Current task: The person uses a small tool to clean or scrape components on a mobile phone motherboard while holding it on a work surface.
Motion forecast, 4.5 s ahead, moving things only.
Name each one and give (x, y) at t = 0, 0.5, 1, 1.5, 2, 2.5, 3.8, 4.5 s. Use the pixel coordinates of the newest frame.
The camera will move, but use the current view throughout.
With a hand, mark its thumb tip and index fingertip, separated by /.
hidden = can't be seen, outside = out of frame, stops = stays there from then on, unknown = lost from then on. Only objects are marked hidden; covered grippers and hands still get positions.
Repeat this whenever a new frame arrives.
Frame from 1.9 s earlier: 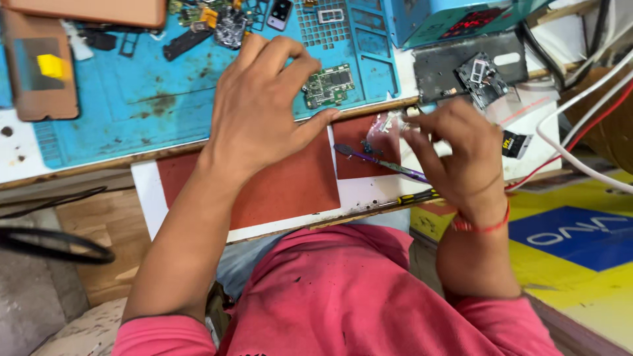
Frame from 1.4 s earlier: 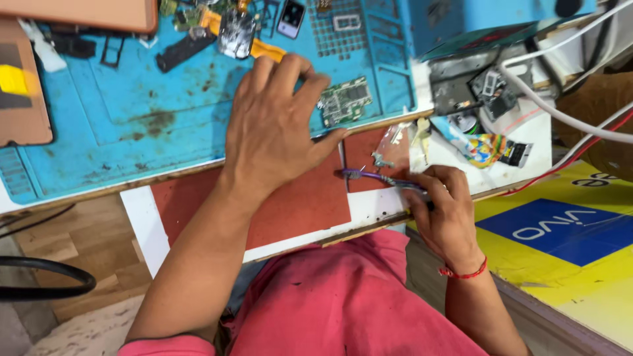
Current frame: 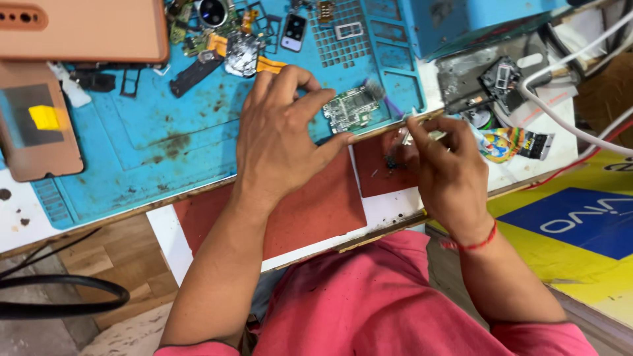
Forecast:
purple toothbrush: (403, 119) (401, 127) (372, 143) (379, 149) (391, 135) (393, 155) (412, 136) (408, 134)
green phone motherboard: (351, 108) (358, 102) (361, 103) (358, 107) (360, 105) (355, 104) (372, 88) (376, 80)
left hand: (347, 142)/(330, 97) (348, 139)/(332, 91) (349, 137)/(330, 92) (349, 140)/(329, 97) (351, 140)/(329, 95) (350, 142)/(327, 100) (358, 141)/(340, 86) (352, 137)/(337, 86)
right hand: (421, 164)/(397, 138) (421, 150)/(399, 121) (405, 160)/(382, 129) (409, 173)/(382, 145) (412, 169)/(384, 137) (413, 190)/(392, 158) (434, 161)/(413, 129) (427, 186)/(405, 146)

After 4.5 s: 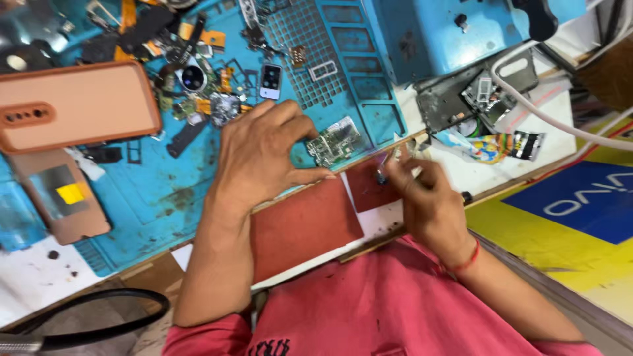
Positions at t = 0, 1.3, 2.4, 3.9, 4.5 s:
purple toothbrush: (383, 160) (386, 165) (370, 178) (359, 190) (375, 173)
left hand: (325, 181)/(306, 139) (325, 186)/(301, 146) (328, 187)/(313, 136) (331, 186)/(320, 138) (331, 190)/(319, 143)
right hand: (404, 206)/(378, 177) (400, 204)/(376, 176) (388, 206)/(363, 178) (389, 201)/(365, 178) (398, 198)/(378, 171)

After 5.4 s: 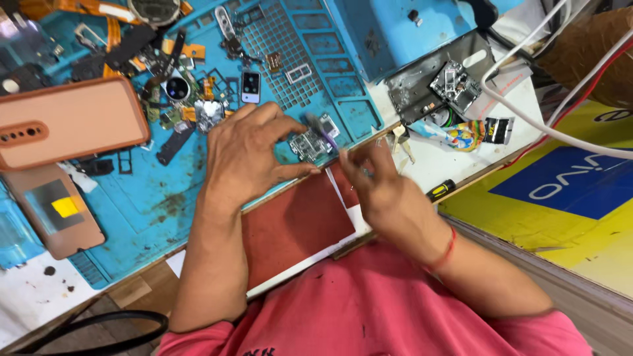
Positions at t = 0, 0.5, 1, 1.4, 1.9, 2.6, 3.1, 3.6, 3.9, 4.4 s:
purple toothbrush: (339, 151) (349, 161) (358, 165) (361, 148) (359, 146) (358, 147) (343, 142) (368, 132) (363, 126) (355, 149)
left hand: (316, 174)/(300, 133) (313, 171)/(294, 132) (315, 168)/(300, 127) (310, 174)/(294, 136) (312, 176)/(297, 138) (305, 169)/(298, 135) (297, 164)/(302, 129) (292, 163)/(288, 131) (291, 161)/(289, 129) (301, 162)/(291, 128)
right hand: (370, 197)/(350, 157) (372, 199)/(352, 167) (382, 188)/(358, 152) (386, 186)/(358, 155) (383, 181)/(357, 154) (377, 171)/(355, 148) (377, 163)/(354, 140) (390, 148)/(365, 131) (390, 141)/(362, 125) (375, 176)/(353, 154)

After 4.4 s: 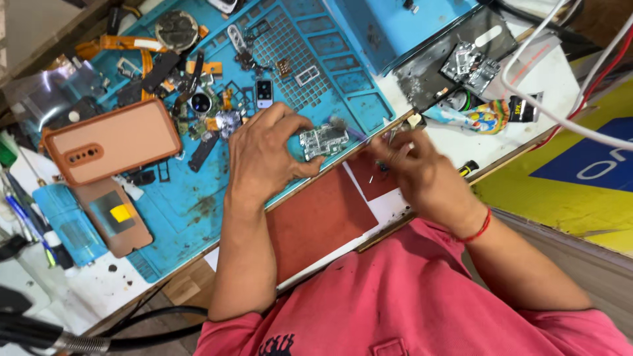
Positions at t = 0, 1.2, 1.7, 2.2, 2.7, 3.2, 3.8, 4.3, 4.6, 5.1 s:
purple toothbrush: (372, 143) (370, 158) (369, 165) (356, 159) (364, 165) (371, 164) (380, 149) (374, 155) (356, 161) (373, 170)
green phone motherboard: (323, 140) (334, 131) (338, 128) (333, 128) stops
left hand: (319, 161)/(307, 129) (334, 162)/(314, 127) (337, 161)/(318, 127) (334, 160)/(315, 121) (334, 160)/(315, 120) (334, 161)/(315, 122) (339, 164)/(318, 126) (338, 166)/(318, 123) (338, 165)/(315, 118) (334, 162)/(312, 127)
right hand: (394, 170)/(369, 149) (400, 173)/(368, 146) (397, 179)/(369, 150) (393, 179)/(361, 151) (397, 179)/(365, 154) (401, 180)/(371, 158) (407, 172)/(379, 145) (401, 173)/(373, 145) (390, 183)/(361, 158) (406, 210)/(378, 168)

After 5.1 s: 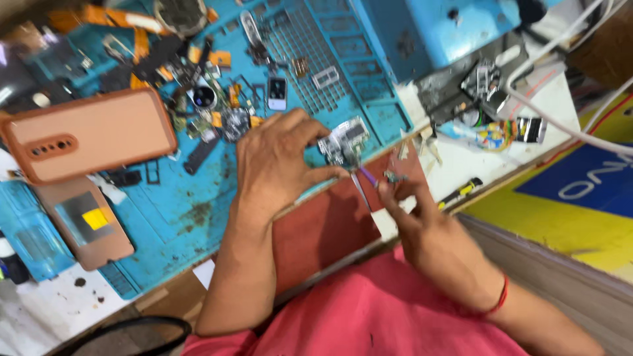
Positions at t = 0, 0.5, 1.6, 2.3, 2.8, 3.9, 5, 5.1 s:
purple toothbrush: (377, 184) (377, 155) (390, 176) (389, 151) (394, 173) (369, 179) (395, 161) (376, 190)
left hand: (342, 174)/(322, 135) (348, 177)/(327, 138) (345, 175)/(325, 139) (345, 178)/(326, 141) (342, 175)/(322, 140) (337, 174)/(330, 133) (349, 185)/(337, 144) (345, 182)/(333, 144)
right hand: (407, 227)/(383, 182) (400, 193)/(381, 157) (407, 206)/(387, 172) (412, 188)/(394, 156) (409, 200)/(389, 170) (400, 199)/(375, 172) (413, 190)/(391, 166) (404, 205)/(377, 183)

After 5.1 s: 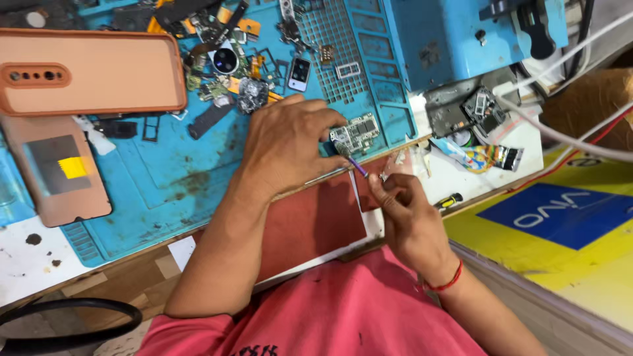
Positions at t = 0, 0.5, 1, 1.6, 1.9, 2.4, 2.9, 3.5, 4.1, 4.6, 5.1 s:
purple toothbrush: (369, 178) (386, 169) (385, 184) (386, 174) (382, 164) (382, 165) (390, 143) (362, 169) (367, 177) (381, 169) (374, 165)
left hand: (343, 164)/(339, 123) (340, 162)/(336, 125) (347, 158)/(344, 121) (344, 156)/(342, 120) (344, 154)/(344, 117) (344, 157)/(341, 117) (338, 158)/(337, 120) (339, 159)/(343, 99) (339, 156)/(342, 116) stops
right hand: (393, 196)/(372, 170) (399, 195)/(381, 167) (401, 212)/(387, 175) (402, 200)/(388, 164) (406, 188)/(391, 153) (398, 196)/(383, 161) (402, 189)/(385, 152) (393, 186)/(379, 153) (396, 199)/(379, 161) (397, 198)/(385, 164) (393, 200)/(378, 161)

